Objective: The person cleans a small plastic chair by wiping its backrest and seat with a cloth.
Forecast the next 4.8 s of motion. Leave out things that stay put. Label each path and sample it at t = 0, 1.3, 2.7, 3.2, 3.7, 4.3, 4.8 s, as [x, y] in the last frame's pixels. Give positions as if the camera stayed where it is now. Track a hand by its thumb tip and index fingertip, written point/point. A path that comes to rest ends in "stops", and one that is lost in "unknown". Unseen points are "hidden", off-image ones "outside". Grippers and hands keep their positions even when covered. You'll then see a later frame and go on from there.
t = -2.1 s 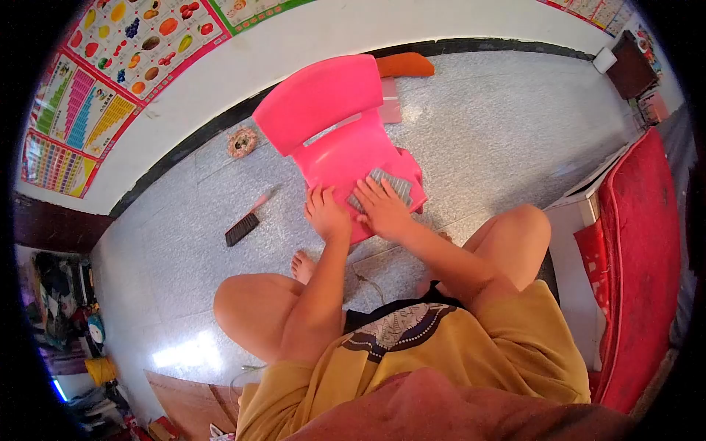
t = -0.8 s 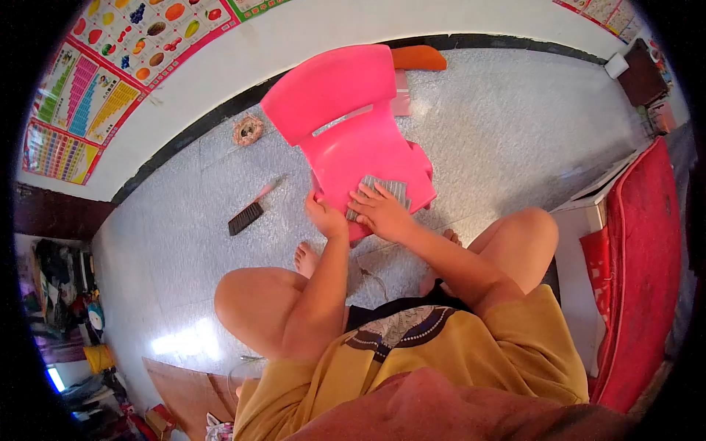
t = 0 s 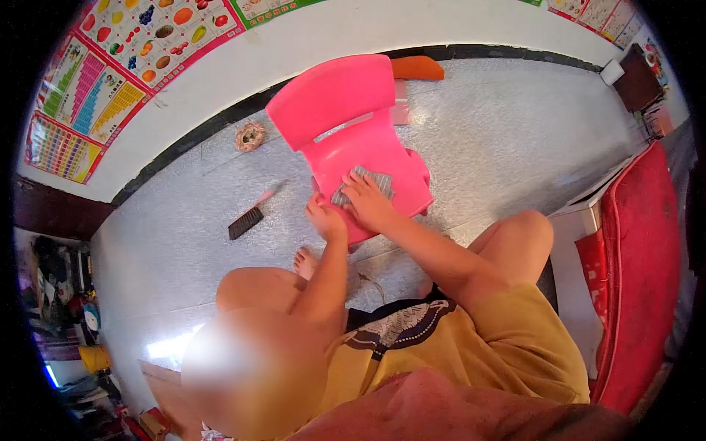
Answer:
gray striped cloth: [364, 187] [377, 204] [374, 189] [369, 147] [397, 178] [368, 154] [394, 182]
right hand: [346, 208]/[344, 188] [363, 223]/[354, 206] [357, 207]/[352, 187] [357, 161]/[352, 144] [380, 194]/[379, 175] [357, 169]/[352, 153] [377, 198]/[376, 179]

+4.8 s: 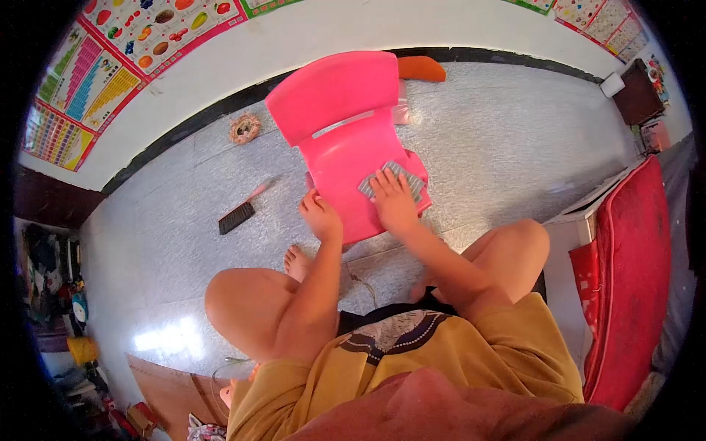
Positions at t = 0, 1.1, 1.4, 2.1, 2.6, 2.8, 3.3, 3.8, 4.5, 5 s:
small pink plastic chair: [352, 137] [348, 141] [346, 140] [345, 139] [344, 137] [346, 136] [351, 143] [386, 172] [380, 168] [379, 163]
gray striped cloth: [392, 183] [390, 198] [383, 169] [375, 204] [355, 160] [358, 171] [396, 143] [375, 104] [333, 123] [384, 81]
left hand: [317, 198]/[313, 191] [318, 198]/[313, 192] [317, 197]/[313, 192] [317, 198]/[312, 191] [317, 197]/[312, 192] [319, 197]/[313, 191] [286, 109]/[260, 106] [335, 150]/[316, 143] [328, 154]/[310, 141] [323, 150]/[306, 137]
right hand: [374, 199]/[374, 180] [377, 214]/[375, 193] [372, 180]/[370, 160] [366, 220]/[359, 200] [344, 174]/[338, 156] [352, 189]/[341, 171] [402, 152]/[389, 140] [387, 116]/[382, 95] [352, 134]/[333, 115] [389, 95]/[389, 71]

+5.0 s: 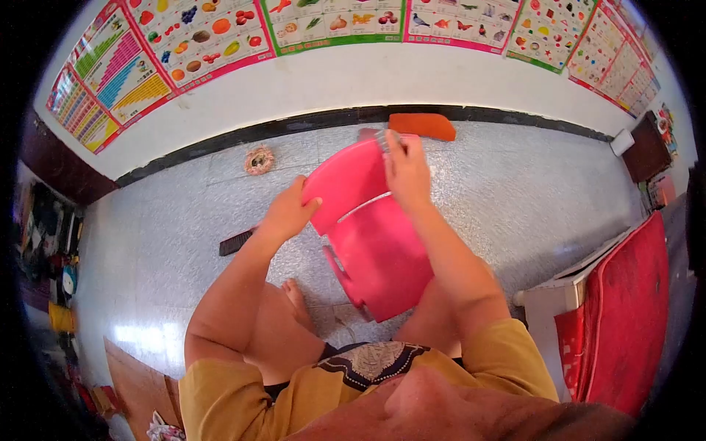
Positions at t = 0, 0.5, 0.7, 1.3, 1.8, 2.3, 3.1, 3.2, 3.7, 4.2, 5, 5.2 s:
gray striped cloth: [385, 142] [402, 137] [394, 146] [414, 137] [336, 192] [401, 147] [416, 142] [399, 149] [363, 173] [369, 171] [397, 151] [357, 178]
right hand: [388, 156]/[390, 133] [408, 141]/[414, 144] [392, 153]/[398, 146] [411, 147]/[419, 135] [346, 204]/[341, 197] [404, 157]/[410, 150] [414, 150]/[424, 145] [400, 160]/[408, 154] [373, 181]/[375, 172] [377, 182]/[379, 173] [402, 163]/[407, 155] [367, 186]/[368, 180]

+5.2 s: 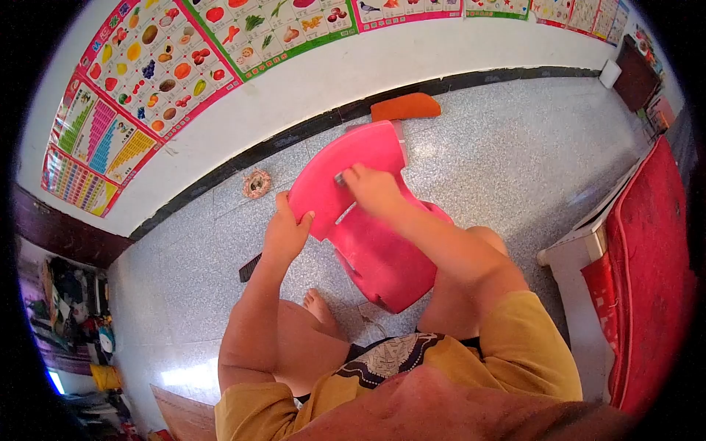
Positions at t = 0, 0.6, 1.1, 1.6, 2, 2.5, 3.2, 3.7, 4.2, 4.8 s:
small pink plastic chair: [370, 215] [368, 212] [355, 222] stops
gray striped cloth: [341, 179] [386, 131] [327, 200] [379, 148] [326, 209] [368, 162] [382, 151] [337, 203] [376, 160] [367, 165]
right hand: [352, 184]/[352, 178] [387, 142]/[390, 129] [336, 202]/[332, 197] [376, 150]/[380, 136] [336, 210]/[331, 201] [365, 161]/[367, 149] [378, 150]/[383, 134] [343, 206]/[342, 195] [369, 158]/[375, 145] [364, 163]/[367, 150]

